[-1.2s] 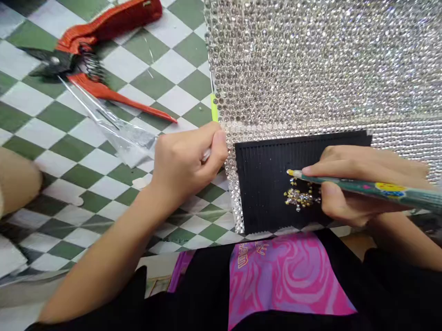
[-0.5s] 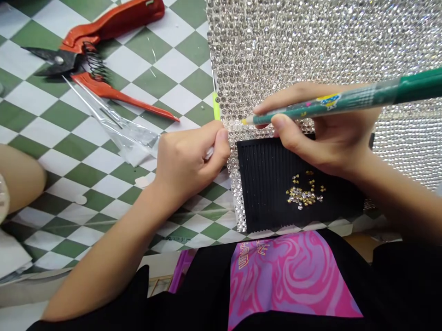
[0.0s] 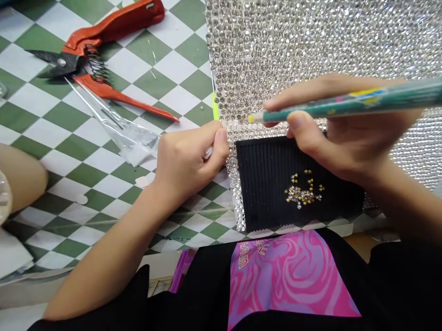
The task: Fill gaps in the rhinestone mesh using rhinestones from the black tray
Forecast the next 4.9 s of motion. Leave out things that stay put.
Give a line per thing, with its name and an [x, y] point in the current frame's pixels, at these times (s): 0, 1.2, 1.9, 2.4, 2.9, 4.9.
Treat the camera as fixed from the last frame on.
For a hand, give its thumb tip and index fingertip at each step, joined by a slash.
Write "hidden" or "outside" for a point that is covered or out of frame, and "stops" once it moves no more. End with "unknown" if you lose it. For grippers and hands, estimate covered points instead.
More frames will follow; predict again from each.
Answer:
green rhinestone picker pen: [349, 104] [358, 107] [363, 102] [377, 211] hidden hidden
small white tool: [209, 152] [208, 150] [208, 150] [208, 151] [207, 149] [191, 141]
left hand: [223, 130]/[216, 158] [223, 130]/[215, 158] [221, 132]/[211, 159] [221, 131]/[215, 158] [219, 130]/[215, 157] [205, 115]/[205, 151]
right hand: [284, 116]/[269, 115] [279, 118]/[271, 135] [289, 122]/[278, 135] [330, 200]/[311, 199] unknown

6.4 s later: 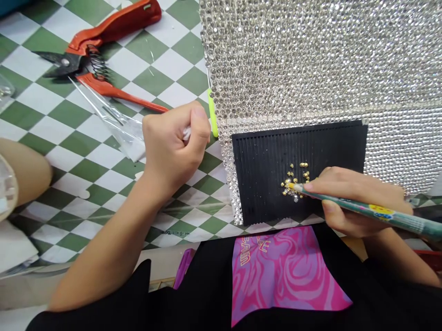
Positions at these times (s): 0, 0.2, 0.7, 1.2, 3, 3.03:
green rhinestone picker pen: [366, 210] [366, 208] [351, 117] [295, 88] [365, 172] [364, 166]
small white tool: [186, 133] [187, 133] [178, 127] stops
left hand: [203, 105]/[200, 146] [203, 106]/[201, 147] [197, 95]/[199, 141] [199, 95]/[200, 140] stops
right hand: [319, 197]/[303, 193] [319, 198]/[305, 193] [278, 132]/[266, 134] [236, 115]/[230, 119] [331, 170]/[314, 167] [328, 166]/[311, 161]

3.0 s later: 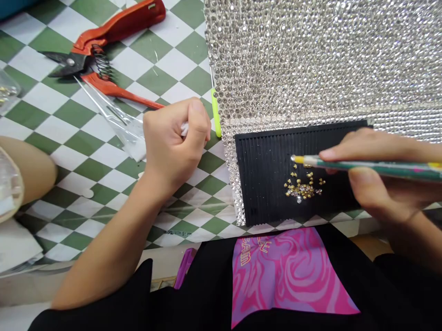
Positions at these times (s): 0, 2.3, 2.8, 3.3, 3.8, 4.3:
green rhinestone picker pen: [372, 167] hidden [323, 81] [347, 140] [368, 192] [337, 96]

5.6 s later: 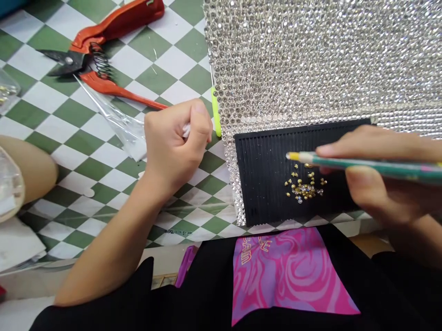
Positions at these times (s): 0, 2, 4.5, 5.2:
green rhinestone picker pen: [369, 166] hidden hidden [350, 96]

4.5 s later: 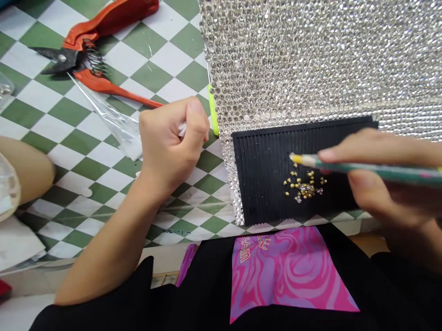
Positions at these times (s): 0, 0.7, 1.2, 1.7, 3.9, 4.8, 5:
green rhinestone picker pen: hidden [350, 92] hidden hidden [380, 149] [380, 190] [380, 198]

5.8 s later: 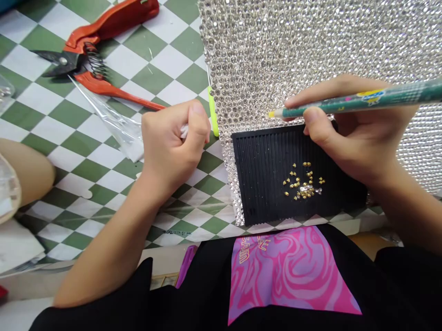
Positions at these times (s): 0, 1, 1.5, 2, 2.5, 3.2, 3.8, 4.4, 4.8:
green rhinestone picker pen: [358, 102] [376, 200] [382, 132] [361, 105] [382, 193] hidden hidden [362, 127] [363, 120]
right hand: [302, 109]/[290, 116] [333, 193]/[315, 194] [352, 135]/[336, 124] [306, 115]/[295, 113] [346, 189]/[326, 187] unknown

